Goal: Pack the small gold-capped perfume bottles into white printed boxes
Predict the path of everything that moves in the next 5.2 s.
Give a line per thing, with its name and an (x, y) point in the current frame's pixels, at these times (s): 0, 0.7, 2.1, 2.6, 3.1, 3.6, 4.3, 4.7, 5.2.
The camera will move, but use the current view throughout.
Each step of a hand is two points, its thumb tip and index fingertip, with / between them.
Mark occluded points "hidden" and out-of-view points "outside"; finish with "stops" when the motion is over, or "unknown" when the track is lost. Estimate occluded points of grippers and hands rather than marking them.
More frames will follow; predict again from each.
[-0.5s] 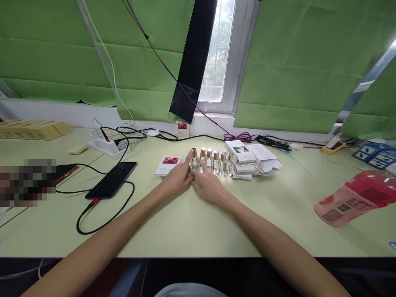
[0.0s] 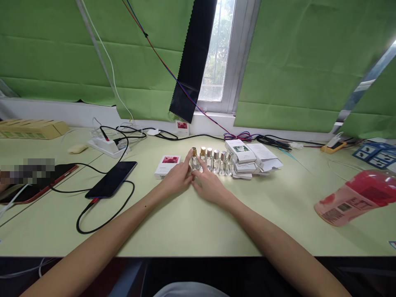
left hand: (192, 174)/(192, 149) (192, 174)/(191, 150) (193, 176)/(193, 151) (193, 176)/(195, 155) (193, 176)/(196, 156) (193, 176)/(196, 156) (189, 168)/(190, 156) (181, 160)/(185, 158) (181, 159)/(184, 159)
right hand: (195, 182)/(193, 179) (195, 182)/(190, 173) (195, 184)/(189, 172) (195, 184)/(189, 172) (195, 184)/(189, 172) (195, 184)/(189, 172) (192, 181)/(187, 166) (193, 180)/(186, 166) (187, 179)/(183, 165)

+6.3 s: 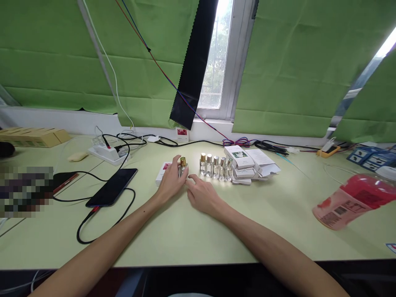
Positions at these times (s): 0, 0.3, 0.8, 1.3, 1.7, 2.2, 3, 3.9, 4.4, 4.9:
white box with dark green picture: (239, 157) (239, 157) (239, 157) (237, 154) (236, 154) (236, 154) (231, 153) (226, 152) stops
right hand: (189, 189)/(186, 186) (200, 173)/(196, 174) (240, 152)/(237, 147) (235, 154)/(238, 149) (233, 152)/(236, 149) (232, 151)/(235, 148) (235, 152)/(234, 150) (234, 151)/(232, 152) (230, 153)/(227, 151) (234, 150)/(229, 152)

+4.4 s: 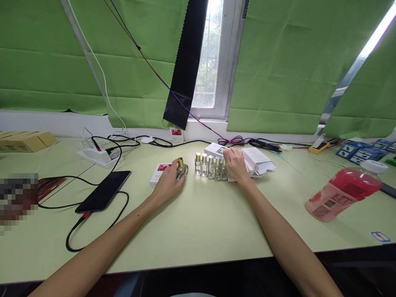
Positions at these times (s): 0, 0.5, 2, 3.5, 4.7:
left hand: (184, 175)/(181, 163) (185, 175)/(182, 163) (186, 177)/(183, 164) (187, 178)/(186, 170) (187, 178)/(185, 171)
right hand: (224, 152)/(222, 151) (229, 149)/(224, 152) (229, 157)/(229, 153) (229, 159)/(231, 153) (231, 159)/(233, 151)

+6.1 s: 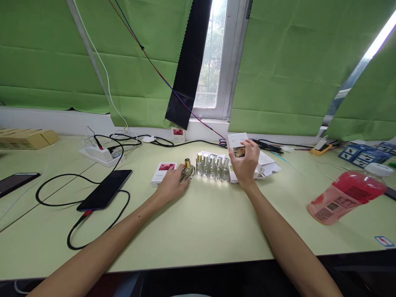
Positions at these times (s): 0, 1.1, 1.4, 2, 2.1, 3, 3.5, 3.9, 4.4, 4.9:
white box with yellow flower picture: (239, 148) (198, 166) (195, 168) (193, 169) (193, 169) (178, 154) (179, 155) (182, 157) (184, 158) (186, 160)
left hand: (189, 179)/(187, 170) (189, 178)/(191, 165) (189, 176)/(183, 157) (186, 172)/(194, 161) (185, 172)/(194, 161) (169, 162)/(168, 148) (170, 162)/(170, 149) (173, 163)/(173, 151) (175, 165)/(176, 154) (178, 167)/(179, 157)
right hand: (233, 148)/(238, 143) (195, 173)/(197, 161) (193, 175)/(195, 163) (190, 178)/(192, 162) (191, 177)/(193, 162) (196, 171)/(195, 159) (187, 183)/(183, 169) stops

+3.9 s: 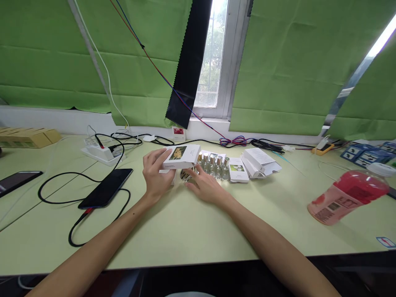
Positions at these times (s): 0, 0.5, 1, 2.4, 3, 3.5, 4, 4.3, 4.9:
left hand: (173, 162)/(173, 151) (174, 164)/(175, 153) (178, 166)/(179, 156) (179, 167)/(180, 156) (181, 168)/(179, 163) (181, 168)/(178, 163) (182, 168)/(178, 167) stops

